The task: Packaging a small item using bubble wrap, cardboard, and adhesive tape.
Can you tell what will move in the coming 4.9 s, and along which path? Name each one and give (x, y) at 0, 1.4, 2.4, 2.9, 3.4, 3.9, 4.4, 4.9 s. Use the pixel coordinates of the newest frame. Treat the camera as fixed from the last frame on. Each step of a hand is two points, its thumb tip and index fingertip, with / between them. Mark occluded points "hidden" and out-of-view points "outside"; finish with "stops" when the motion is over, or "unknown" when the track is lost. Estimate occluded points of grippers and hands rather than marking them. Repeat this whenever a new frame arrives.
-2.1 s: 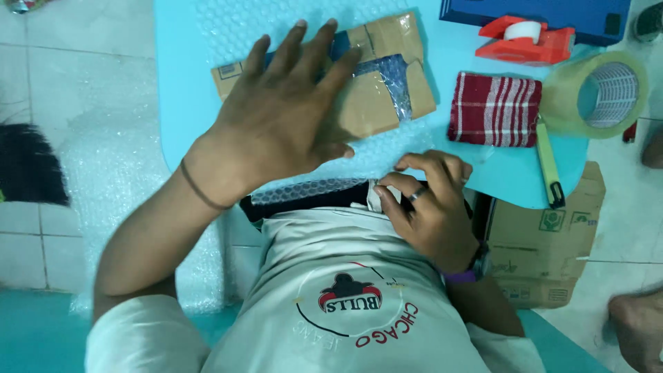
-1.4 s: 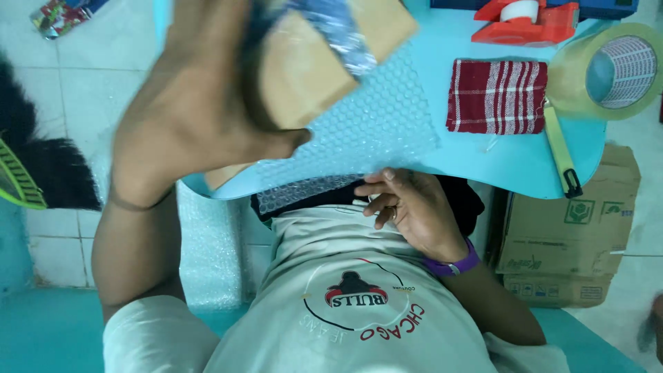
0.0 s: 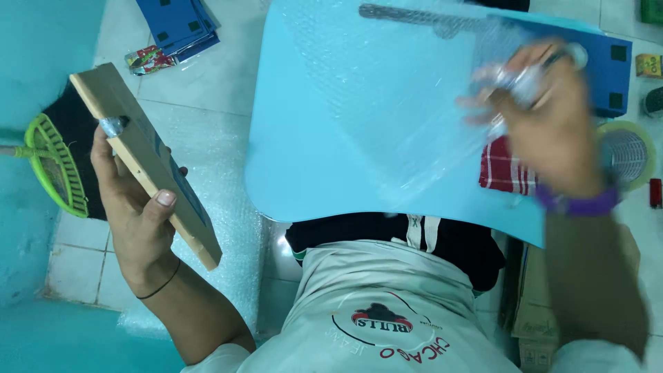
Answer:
flat cardboard-wrapped package: (147, 164) (162, 157) (428, 184) (447, 166) (446, 170) (411, 123) (388, 122) (394, 115)
clear bubble wrap sheet: (399, 93) (400, 107) hidden hidden hidden (382, 69) (368, 74) (375, 75)
left hand: (169, 190)/(105, 123) (143, 192)/(174, 127) unknown
right hand: (491, 89)/(508, 68) (351, 206)/(339, 179) (498, 197)/(473, 172) (493, 180)/(472, 167) (503, 181)/(475, 169) (468, 132)/(447, 128) (448, 125)/(429, 120) (458, 137)/(441, 129)

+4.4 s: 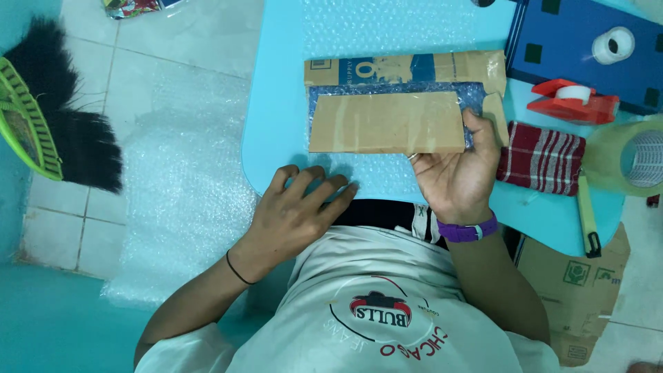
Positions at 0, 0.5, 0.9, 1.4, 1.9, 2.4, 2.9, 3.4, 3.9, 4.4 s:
flat cardboard-wrapped package: (404, 104) (412, 96) (399, 99) (389, 108) (389, 108) (389, 108) (389, 108) (392, 107) (396, 108) (395, 118)
clear bubble wrap sheet: (383, 41) (392, 43) (382, 45) (377, 47) (391, 57) (396, 55) (394, 63) (402, 55) (404, 43) (375, 47)
left hand: (335, 191)/(353, 189) (340, 188)/(353, 187) (338, 190)/(350, 191) (335, 191)/(344, 196) (334, 191)/(343, 199) (335, 198)/(343, 204) (338, 191)/(348, 187) (354, 121)/(340, 112) (355, 107)/(336, 98) (351, 133)/(332, 131)
right hand: (468, 111)/(446, 102) (478, 126)/(459, 114) (461, 126)/(446, 113) (465, 154)/(442, 153) (446, 201)/(428, 171) (457, 200)/(440, 166) (419, 231)/(438, 186) (465, 141)/(464, 130) (471, 122)/(482, 107) (370, 183)/(381, 142)

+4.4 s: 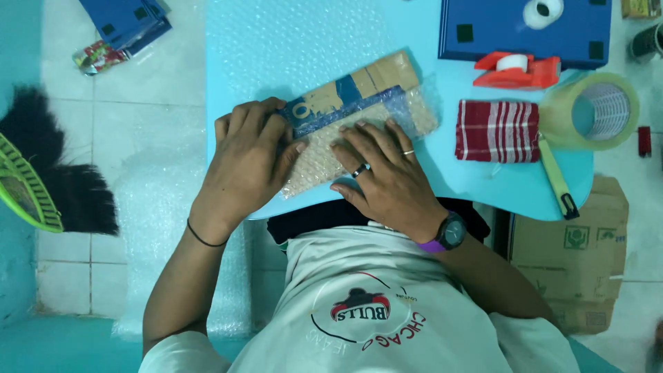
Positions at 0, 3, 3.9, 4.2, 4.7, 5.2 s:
flat cardboard-wrapped package: (340, 122) (341, 154) (348, 157) stops
clear bubble wrap sheet: (306, 62) (331, 91) (331, 96) (333, 92) (332, 98) (346, 102)
right hand: (331, 186)/(332, 146) (323, 192)/(329, 149) (364, 207)/(358, 178) (369, 198)/(357, 174) (364, 195)/(354, 171) (371, 190)/(354, 173)

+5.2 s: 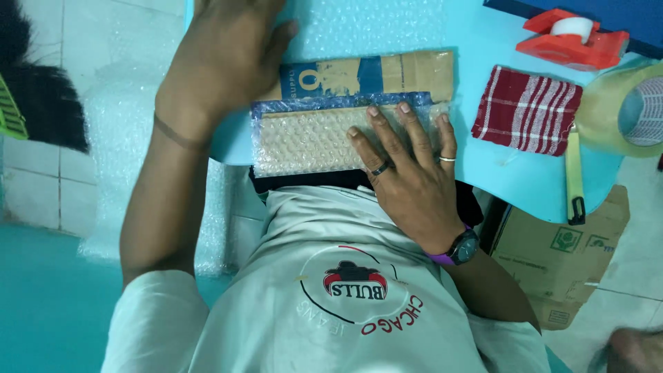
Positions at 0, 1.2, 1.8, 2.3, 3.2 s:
flat cardboard-wrapped package: (350, 112) (356, 103) (361, 104) (369, 103) (386, 119)
clear bubble wrap sheet: (357, 36) (351, 23) (356, 22) (355, 23) (383, 30)
right hand: (367, 152)/(351, 129) (367, 163)/(378, 111) (393, 178)/(388, 158) (388, 177)/(390, 147) (407, 184)/(416, 166)

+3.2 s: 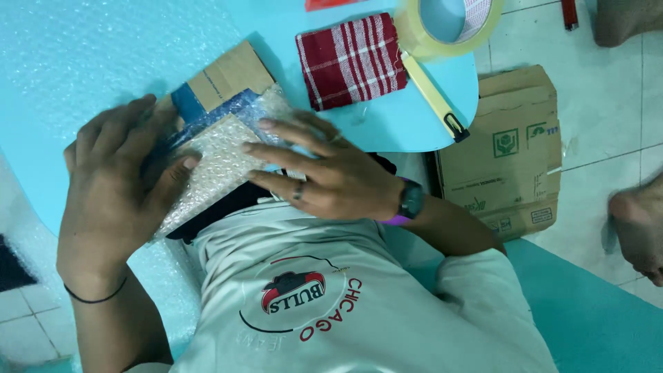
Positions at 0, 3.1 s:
flat cardboard-wrapped package: (202, 140) (137, 125)
clear bubble wrap sheet: (129, 67) (101, 61)
left hand: (193, 162)/(171, 103) (89, 117)/(65, 61)
right hand: (278, 181)/(255, 167) (181, 168)/(184, 150)

